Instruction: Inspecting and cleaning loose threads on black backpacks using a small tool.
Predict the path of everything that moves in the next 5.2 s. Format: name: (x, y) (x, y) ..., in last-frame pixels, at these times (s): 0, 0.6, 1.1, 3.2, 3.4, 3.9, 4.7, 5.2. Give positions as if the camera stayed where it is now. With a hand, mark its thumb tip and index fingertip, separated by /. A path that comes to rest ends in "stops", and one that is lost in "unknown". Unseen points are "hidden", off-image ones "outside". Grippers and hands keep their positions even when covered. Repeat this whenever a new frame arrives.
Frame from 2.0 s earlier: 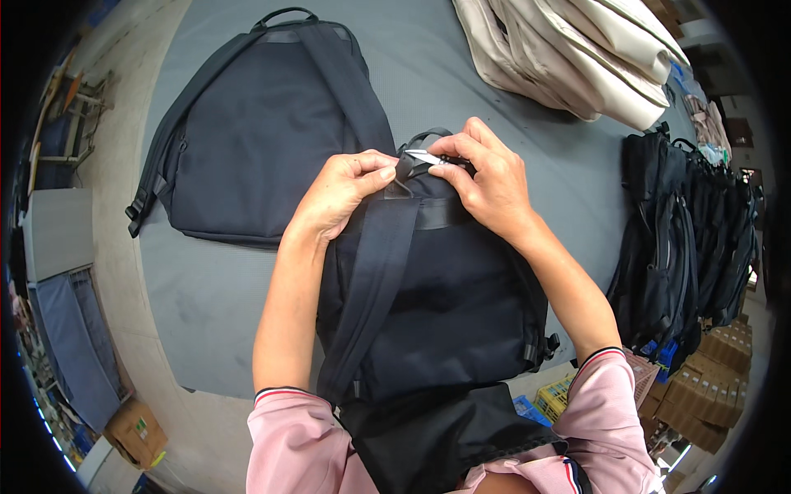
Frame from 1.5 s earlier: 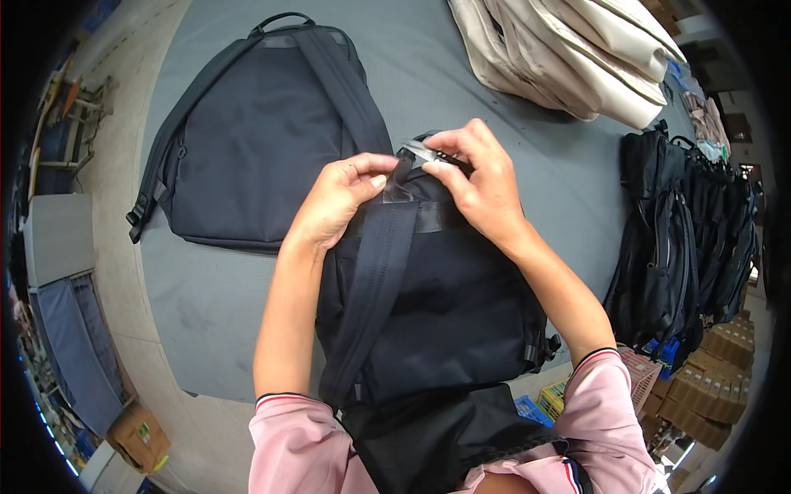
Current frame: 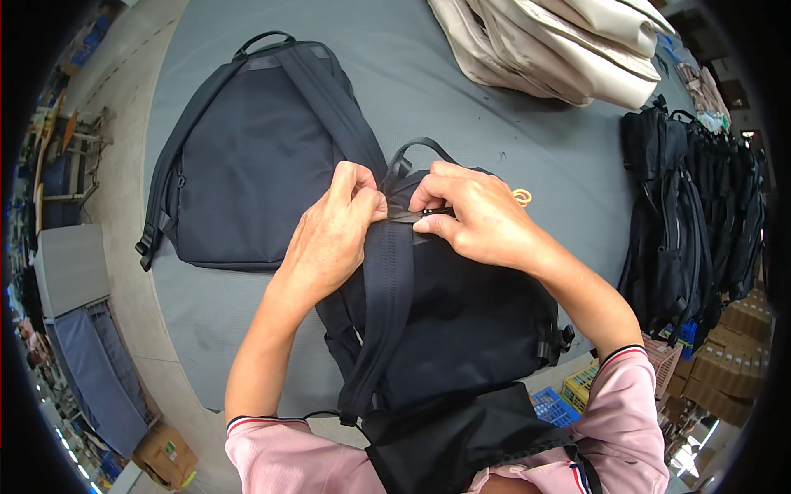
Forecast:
black backpack: (435, 294) (443, 296) (429, 293) (478, 323) (484, 318) (481, 323) (472, 342) (474, 345)
thread snips with orange cord: (423, 214) (418, 217) (460, 258) hidden (544, 236) (534, 246) (528, 296) (530, 297)
left hand: (374, 209)/(368, 209) (373, 210)/(367, 214) (242, 243)/(261, 249) (451, 266)/(459, 228) (437, 249)/(454, 202) (513, 223)/(507, 208) (496, 249)/(471, 266) (503, 253)/(479, 264)
right hand: (425, 225)/(427, 208) (425, 223)/(427, 210) (443, 269)/(441, 242) (523, 266)/(523, 258) (525, 239)/(534, 226) (518, 244)/(517, 237) (525, 306)/(535, 285) (526, 307)/(538, 292)

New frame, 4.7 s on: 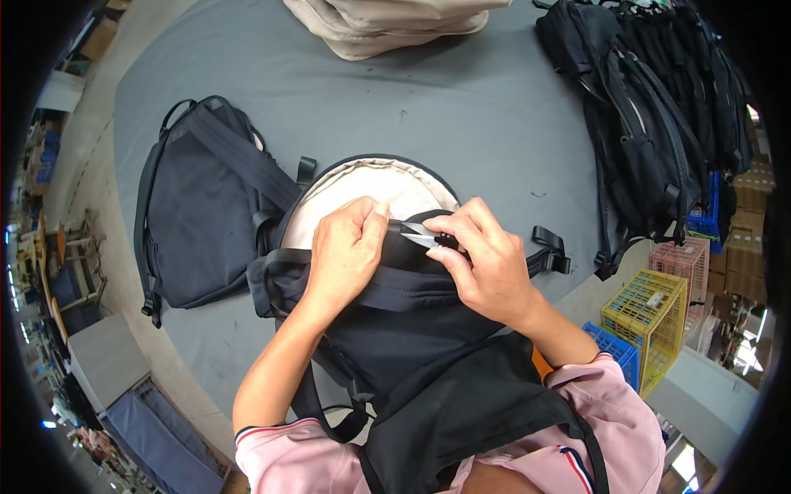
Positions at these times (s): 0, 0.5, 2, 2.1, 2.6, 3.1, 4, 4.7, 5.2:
black backpack: (393, 303) (390, 305) (391, 288) (389, 279) (367, 287) (357, 270) (352, 309) (385, 322) (376, 324)
thread snips with orange cord: (434, 240) (432, 240) (451, 212) (481, 234) (458, 113) (430, 146) (319, 298) (426, 336) (441, 361)
left hand: (384, 205)/(372, 230) (386, 207)/(377, 225) (330, 154)/(333, 121) (257, 182)/(244, 141) (210, 248)/(216, 233) (227, 217)/(233, 221) (383, 375)/(345, 363) (410, 376)/(384, 370) (407, 395)/(395, 360)
right hand: (438, 250)/(434, 226) (435, 251)/(437, 232) (433, 227)/(440, 197) (463, 254)/(473, 235) (424, 146)/(422, 141) (396, 152)/(401, 135) (305, 321)/(314, 315) (407, 358)/(411, 364) (438, 365)/(436, 352)

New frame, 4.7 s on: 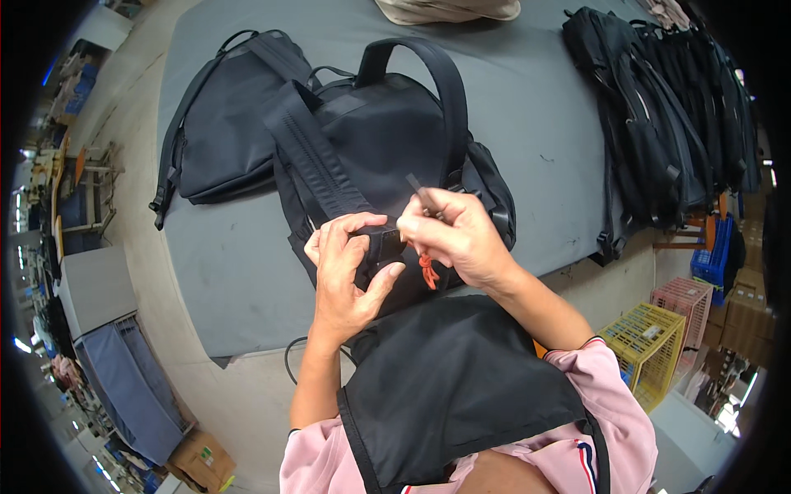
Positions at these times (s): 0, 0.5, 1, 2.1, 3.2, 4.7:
thread snips with orange cord: (425, 200) (436, 249) (428, 254) (429, 254) (437, 252) (445, 244)
left hand: (400, 269)/(376, 253) (394, 275)/(389, 238) (397, 278)/(393, 248) (411, 268)/(392, 245) (413, 272)/(404, 242) (423, 281)/(413, 251)
right hand: (403, 220)/(405, 234) (431, 258)/(432, 230) (427, 259)/(429, 235) (417, 265)/(417, 237) (435, 258)/(437, 231) (437, 254)/(443, 234)

